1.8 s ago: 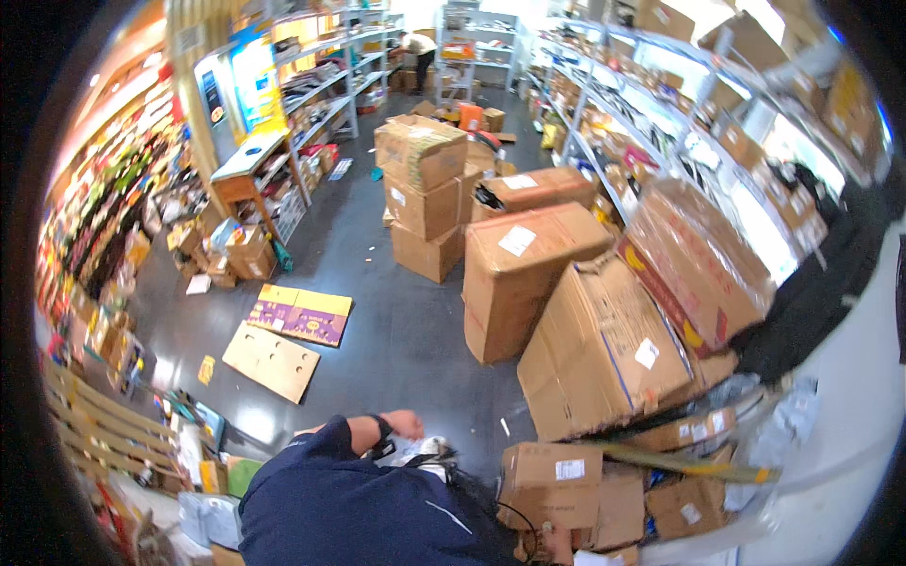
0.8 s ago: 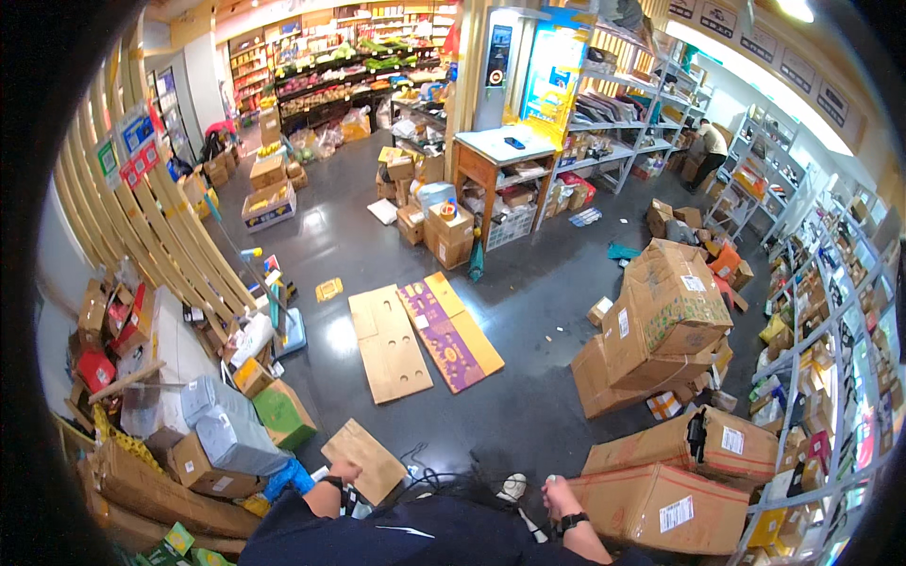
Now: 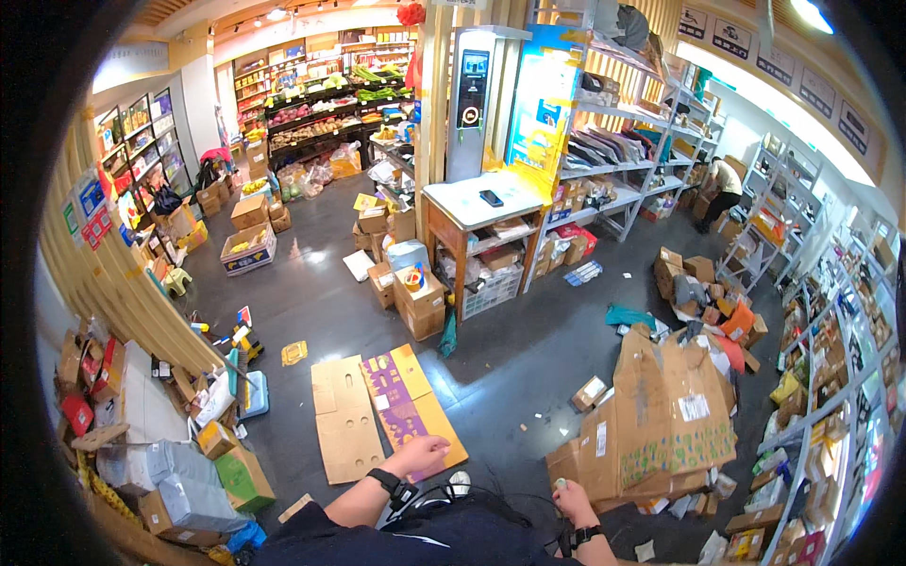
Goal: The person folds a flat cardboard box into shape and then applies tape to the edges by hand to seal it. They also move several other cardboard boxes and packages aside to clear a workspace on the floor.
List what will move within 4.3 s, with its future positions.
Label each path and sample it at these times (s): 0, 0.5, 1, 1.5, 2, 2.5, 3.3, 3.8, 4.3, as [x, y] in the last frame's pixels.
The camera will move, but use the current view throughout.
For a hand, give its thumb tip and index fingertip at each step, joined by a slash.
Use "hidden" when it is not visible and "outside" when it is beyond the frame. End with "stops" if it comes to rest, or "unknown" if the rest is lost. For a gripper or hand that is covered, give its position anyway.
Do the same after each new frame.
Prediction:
mint green utility knife: [561, 484] [580, 389] [576, 327] hidden hidden hidden [440, 258] [358, 343] [316, 407]
left hand: [447, 453]/[447, 446] [472, 354]/[469, 354] [468, 325]/[464, 329] [459, 293]/[455, 301] [467, 304]/[468, 313] [512, 321]/[511, 328] [562, 429]/[566, 425] [542, 467]/[542, 465] [496, 517]/[499, 517]
right hand: [558, 484]/[555, 493] [578, 387]/[573, 393] [571, 329]/[576, 335] [575, 302]/[581, 309] [553, 271]/[557, 276] [539, 269]/[544, 267] [449, 264]/[441, 268] [364, 340]/[362, 352] [324, 414]/[323, 412]

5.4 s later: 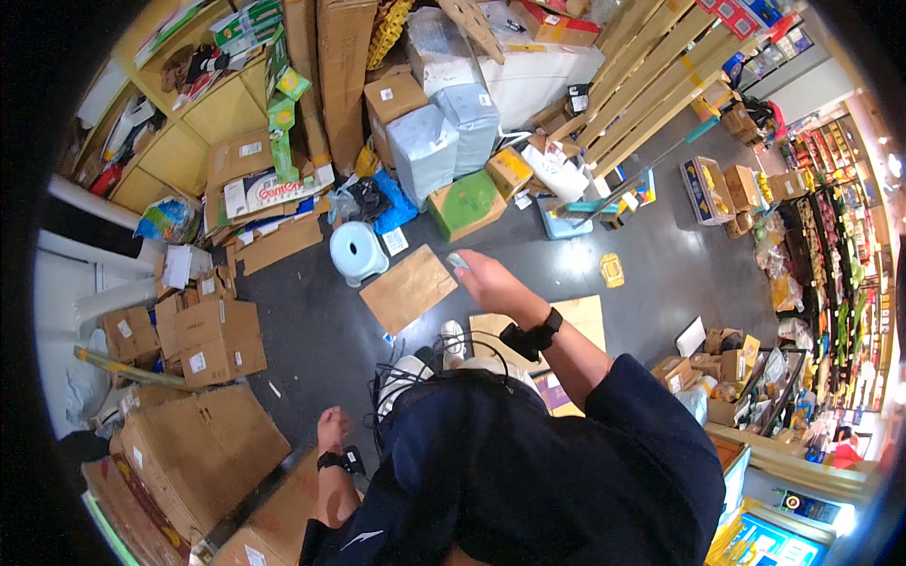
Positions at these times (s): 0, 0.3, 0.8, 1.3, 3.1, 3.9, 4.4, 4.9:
mint green utility knife: [457, 262] [513, 225] [569, 179] [588, 137] hidden hidden [629, 58] [566, 13]
small brown cardboard box with printed tape: [555, 125] [555, 125] [555, 125] [555, 125] [558, 132] [586, 95] [592, 41] [486, 8]
left hand: [339, 408]/[343, 410] [344, 343]/[346, 350] [364, 256]/[365, 258] [443, 183]/[439, 186] [473, 134]/[441, 127] [472, 131]/[440, 119] [480, 87]/[469, 83] [491, 38]/[446, 8]
right hand: [453, 270]/[462, 270] [504, 234]/[517, 236] [565, 179]/[572, 190] [586, 138]/[589, 142] [575, 137]/[581, 141] [594, 102]/[599, 101] [620, 52]/[622, 56] [549, 10]/[546, 11]

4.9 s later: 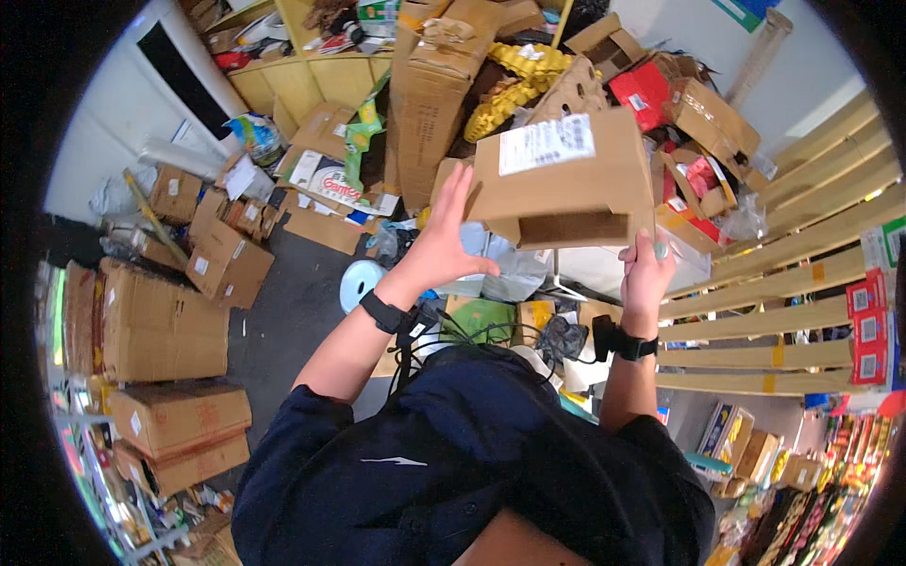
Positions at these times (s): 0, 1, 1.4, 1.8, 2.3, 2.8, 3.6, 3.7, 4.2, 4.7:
mint green utility knife: [660, 249] [536, 190] [547, 205] [535, 195] [615, 196] [646, 197] [598, 210] [593, 208] [599, 232] [599, 223]
small brown cardboard box with printed tape: [562, 180] [447, 149] [467, 183] [473, 201] [431, 181] [425, 176] [450, 198] [445, 205] [447, 223] [477, 261]
left hand: [498, 252]/[474, 170] [425, 191]/[430, 179] [416, 211]/[430, 206] [483, 223]/[478, 214] [358, 187]/[361, 176] [357, 194]/[362, 178] [486, 250]/[461, 197] [480, 262]/[455, 207] [472, 296]/[447, 220] [493, 332]/[466, 256]
right hand: [641, 231]/[637, 229] [512, 205]/[520, 189] [520, 220]/[520, 217] [510, 206]/[515, 214] [584, 205]/[594, 210] [652, 177]/[627, 178] [561, 213]/[565, 182] [573, 219]/[567, 182] [597, 247]/[581, 212] [600, 235]/[603, 212]

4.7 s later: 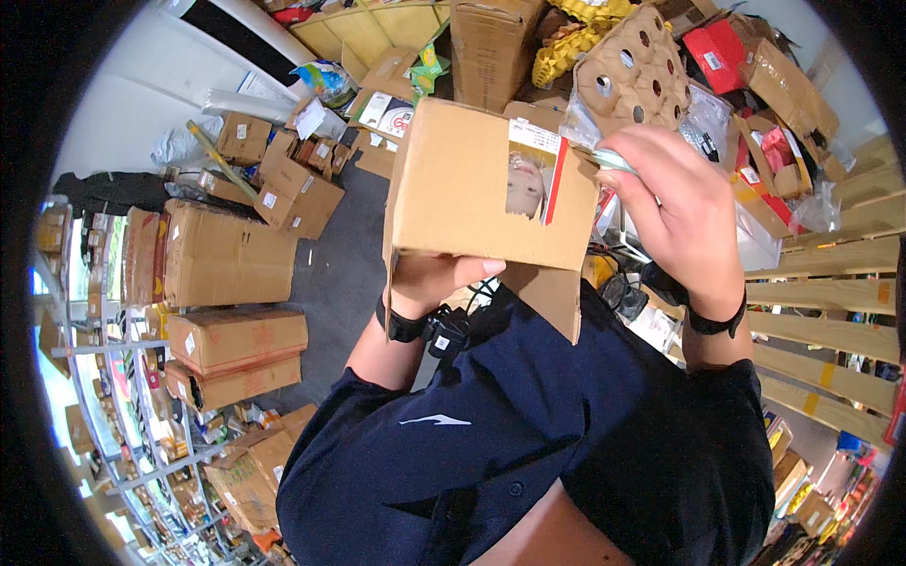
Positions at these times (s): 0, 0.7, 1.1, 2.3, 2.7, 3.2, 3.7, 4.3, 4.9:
mint green utility knife: [612, 160] [596, 197] [604, 202] [597, 191] [585, 188] [608, 184] [615, 178] stops
small brown cardboard box with printed tape: [488, 195] [474, 234] [478, 240] [494, 228] [473, 217] [504, 162] [510, 149] [493, 146] [498, 150]
left hand: [498, 271]/[479, 190] [460, 271]/[482, 181] [472, 265]/[490, 179] [533, 284]/[518, 209] [542, 247]/[521, 196] [485, 193]/[475, 158] [481, 195]/[465, 153] [490, 202]/[457, 156] [479, 205]/[460, 158]
right hand: [613, 174]/[616, 147] [602, 215]/[603, 181] [611, 221]/[614, 190] [598, 206]/[607, 186] [587, 205]/[595, 187] [602, 192]/[614, 172] [610, 192]/[622, 164] [607, 189]/[622, 167] [607, 196]/[623, 174]

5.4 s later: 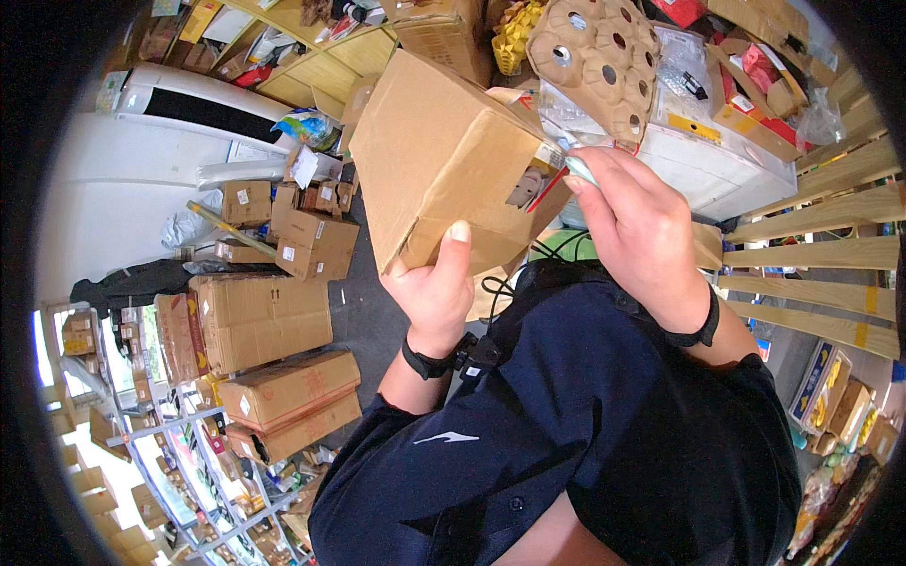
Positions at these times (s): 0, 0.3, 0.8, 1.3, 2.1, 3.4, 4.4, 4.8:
mint green utility knife: [579, 168] [578, 170] [580, 175] [580, 176] [567, 205] [405, 230] [387, 244] [394, 258]
small brown cardboard box with printed tape: [454, 167] [454, 170] [454, 174] [430, 172] [401, 184] [322, 248] [364, 262] [374, 255]
left hand: [453, 228]/[419, 189] [454, 231]/[421, 192] [454, 235]/[425, 196] [481, 246]/[444, 217] [388, 214]/[376, 201] [401, 274]/[377, 252] [387, 324]/[309, 211] [407, 303]/[297, 221]
right hand: [575, 184]/[582, 158] [577, 186]/[585, 160] [578, 191]/[585, 164] [577, 193]/[587, 167] [567, 208]/[570, 193] [365, 268]/[411, 185] [448, 277]/[329, 222] [441, 280]/[339, 231]

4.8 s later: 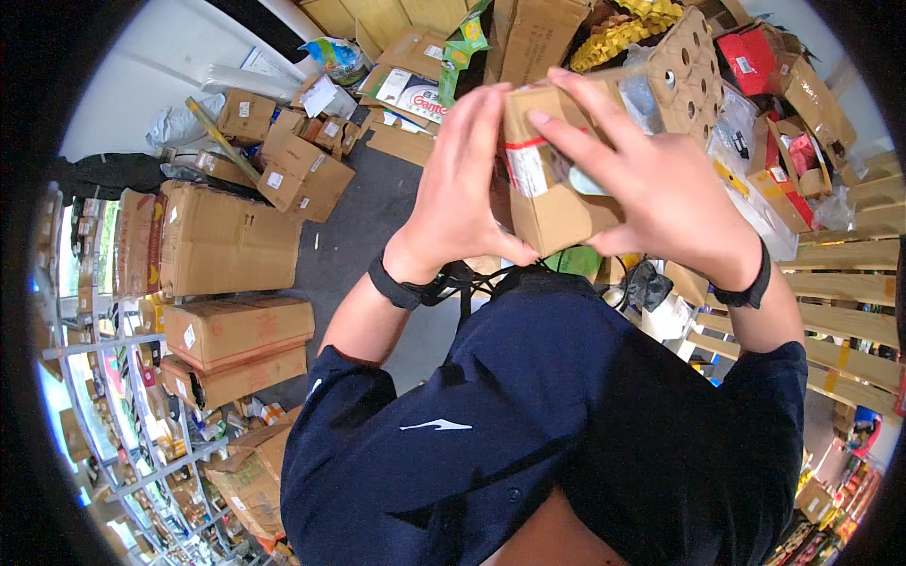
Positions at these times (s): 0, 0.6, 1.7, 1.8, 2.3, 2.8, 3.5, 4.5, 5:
mint green utility knife: [589, 180] [564, 174] [566, 194] [566, 194] [566, 207] [581, 236] [633, 196] [613, 133] [597, 137]
small brown cardboard box with printed tape: [559, 167] [514, 141] [542, 174] [542, 176] [546, 194] [553, 203] [440, 127] [499, 138] [540, 128]
left hand: [537, 237]/[490, 84] [544, 257]/[409, 100] [564, 281]/[473, 125] [564, 282]/[473, 125] [556, 279]/[471, 144] [568, 298]/[475, 145] [346, 161]/[393, 156] [455, 168]/[384, 134] [525, 206]/[506, 60]
right hand: [609, 223]/[554, 121] [582, 190]/[554, 178] [553, 198]/[549, 202] [553, 198]/[549, 204] [554, 213]/[548, 212] [569, 240]/[577, 246] [598, 202]/[618, 164] [577, 157]/[602, 104] [598, 179]/[566, 85]

